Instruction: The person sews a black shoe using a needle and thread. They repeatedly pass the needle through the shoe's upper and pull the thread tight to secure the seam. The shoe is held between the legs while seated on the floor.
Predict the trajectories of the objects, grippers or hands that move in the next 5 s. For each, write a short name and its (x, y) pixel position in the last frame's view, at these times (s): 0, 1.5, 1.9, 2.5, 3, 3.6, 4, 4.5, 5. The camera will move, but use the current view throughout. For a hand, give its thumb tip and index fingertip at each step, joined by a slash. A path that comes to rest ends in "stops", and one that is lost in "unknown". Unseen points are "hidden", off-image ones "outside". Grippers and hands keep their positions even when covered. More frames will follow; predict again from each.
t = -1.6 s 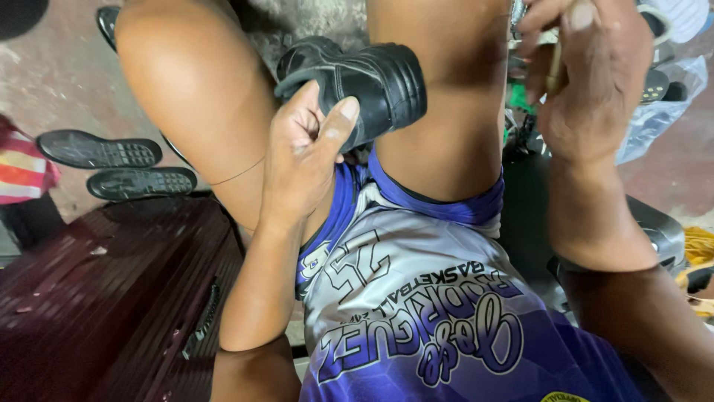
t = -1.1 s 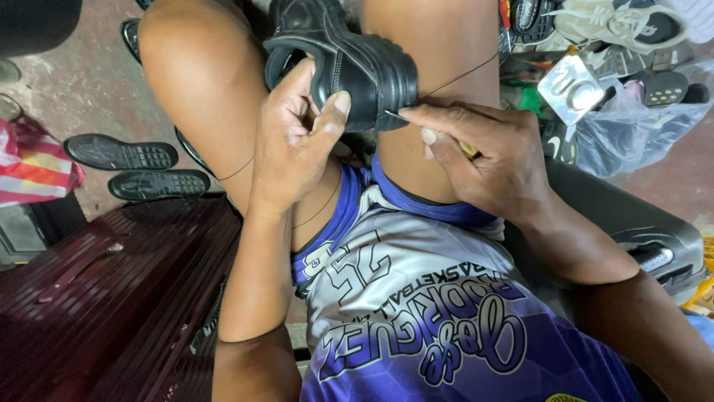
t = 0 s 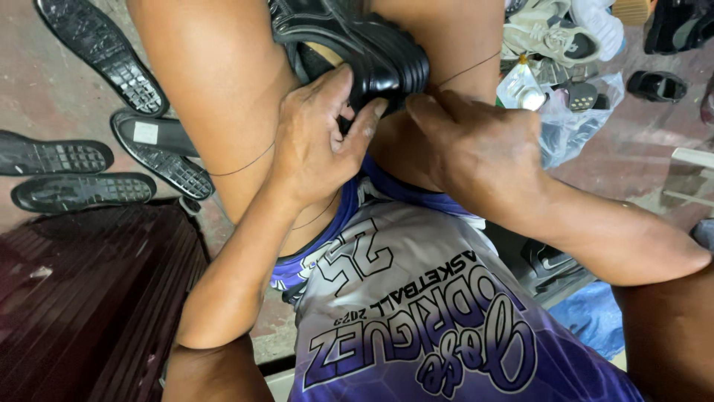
black leather shoe: (351, 47) (360, 62) (347, 64) (374, 62) (362, 64) (376, 47) (363, 71) (354, 78) (352, 82)
wooden-handled sewing awl: hidden (453, 116) (439, 123) hidden hidden hidden (494, 157) hidden hidden
black thread: (243, 168) (252, 173) (254, 170) (252, 172) (476, 100) (302, 181) (466, 87) (355, 162) (457, 101)
left hand: (378, 108)/(365, 86) (360, 113)/(362, 102) (381, 124)/(357, 133) (385, 120)/(382, 109) (359, 117)/(359, 97) (456, 139)/(483, 122) (332, 127)/(349, 71) (366, 131)/(352, 46) (365, 102)/(357, 44)
right hand: (432, 138)/(416, 102) (452, 121)/(458, 116) (446, 131)/(447, 121) (444, 126)/(475, 118) (542, 104)/(614, 97) (500, 146)/(495, 126) (478, 172)/(476, 158) (466, 151)/(470, 127) (548, 171)/(571, 121)

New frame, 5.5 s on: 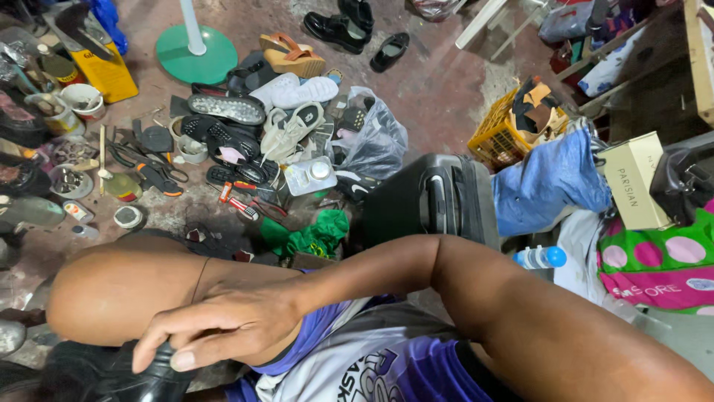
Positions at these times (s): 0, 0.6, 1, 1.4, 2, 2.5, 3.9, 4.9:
black leather shoe: (117, 374) outside outside (88, 400) (109, 372) (108, 381) (83, 385) (69, 377)
wooden-handled sewing awl: hidden (166, 360) (163, 372) (165, 362) (185, 330) (212, 319) (131, 294) (97, 337)
black thread: (201, 279) outside outside outside outside outside outside outside
left hand: (163, 355)/(138, 346) outside outside outside (128, 401)/(129, 401) (134, 397)/(133, 383) outside/(98, 387) (120, 363)/(107, 375)
right hand: (182, 373)/(152, 368) outside/(121, 377) outside/(120, 383) outside/(122, 377) (197, 361)/(116, 325) (210, 339)/(213, 320) (87, 279)/(112, 291) (57, 358)/(105, 348)

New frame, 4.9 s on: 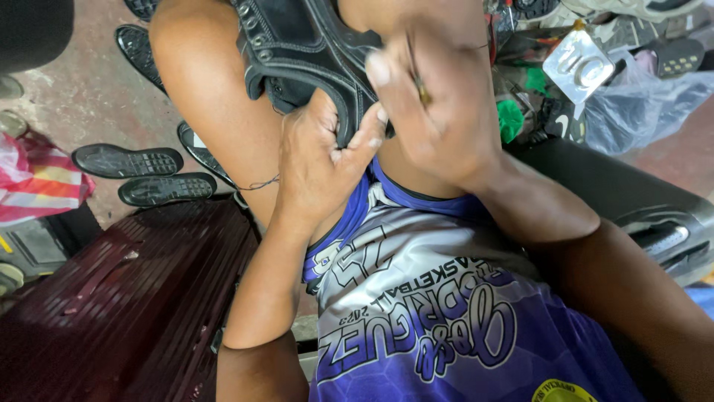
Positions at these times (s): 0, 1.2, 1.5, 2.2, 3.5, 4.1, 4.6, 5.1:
black leather shoe: (318, 56) (325, 85) (318, 102) (317, 89) (303, 104) (283, 64) (257, 69) (298, 75)
wooden-handled sewing awl: (418, 80) (549, 82) (441, 158) (426, 160) (431, 110) hidden hidden hidden
black thread: (262, 183) (262, 151) (232, 165) (232, 165) (194, 217) (225, 186) (209, 193) (219, 198)
left hand: (380, 111)/(358, 105) (71, 192)/(34, 188) (342, 164)/(316, 142) (351, 132)/(329, 139) (294, 193)/(276, 196) (315, 113)/(310, 106) (314, 128)/(295, 124) (317, 128)/(309, 134)
right hand: (382, 62)/(403, 95) (543, 57)/(521, 62) (415, 156)/(406, 134) (413, 148)/(395, 130) (431, 113)/(439, 111) (381, 108)/(386, 101) (376, 88)/(393, 81) (409, 130)/(448, 105)

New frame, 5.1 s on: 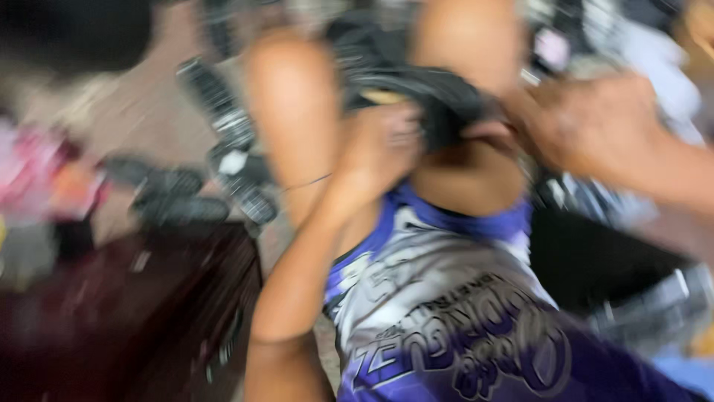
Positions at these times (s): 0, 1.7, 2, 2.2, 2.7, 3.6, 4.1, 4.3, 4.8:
black leather shoe: (407, 84) (431, 73) (429, 61) (428, 61) (405, 81) (419, 86) (411, 92) (412, 94) (387, 43)
wooden-handled sewing awl: hidden hidden hidden (497, 165) (491, 147) (529, 161) (517, 144) (566, 105) (466, 81)
black thread: (307, 183) (356, 165) (356, 163) (353, 167) (290, 188) (300, 176) (303, 183) stops
left hand: (412, 132)/(406, 134) (491, 178)/(463, 83) (498, 171)/(469, 72) (489, 171)/(468, 82) (371, 177)/(343, 208) (416, 144)/(412, 139) (417, 145)/(404, 147) (418, 147)/(409, 143) (427, 127)/(437, 118)

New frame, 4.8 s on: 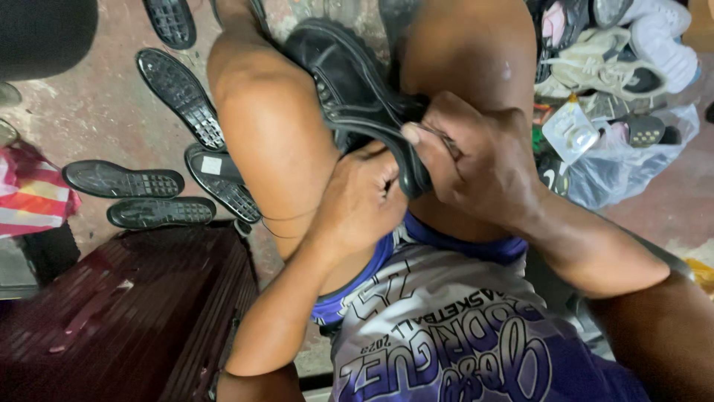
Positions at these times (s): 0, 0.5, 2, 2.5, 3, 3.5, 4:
black leather shoe: (357, 95) (387, 135) (396, 140) (392, 140) (393, 162) stops
wooden-handled sewing awl: (444, 140) (577, 128) hidden hidden hidden (531, 148) (521, 160)
black thread: (284, 221) (291, 221) (301, 216) (301, 216) (301, 216) (301, 216) (295, 211)
left hand: (404, 178)/(414, 169) (394, 189)/(402, 166) (421, 164)/(407, 167) (429, 163)/(406, 166) (401, 187)/(386, 182) (353, 230)/(326, 210) (364, 188)/(373, 183)
right hand: (410, 131)/(434, 144) (543, 108)/(528, 112) (486, 204)/(474, 188) (469, 197)/(468, 182) (476, 181)/(484, 169) (506, 157)/(516, 158) (498, 164)/(503, 161)

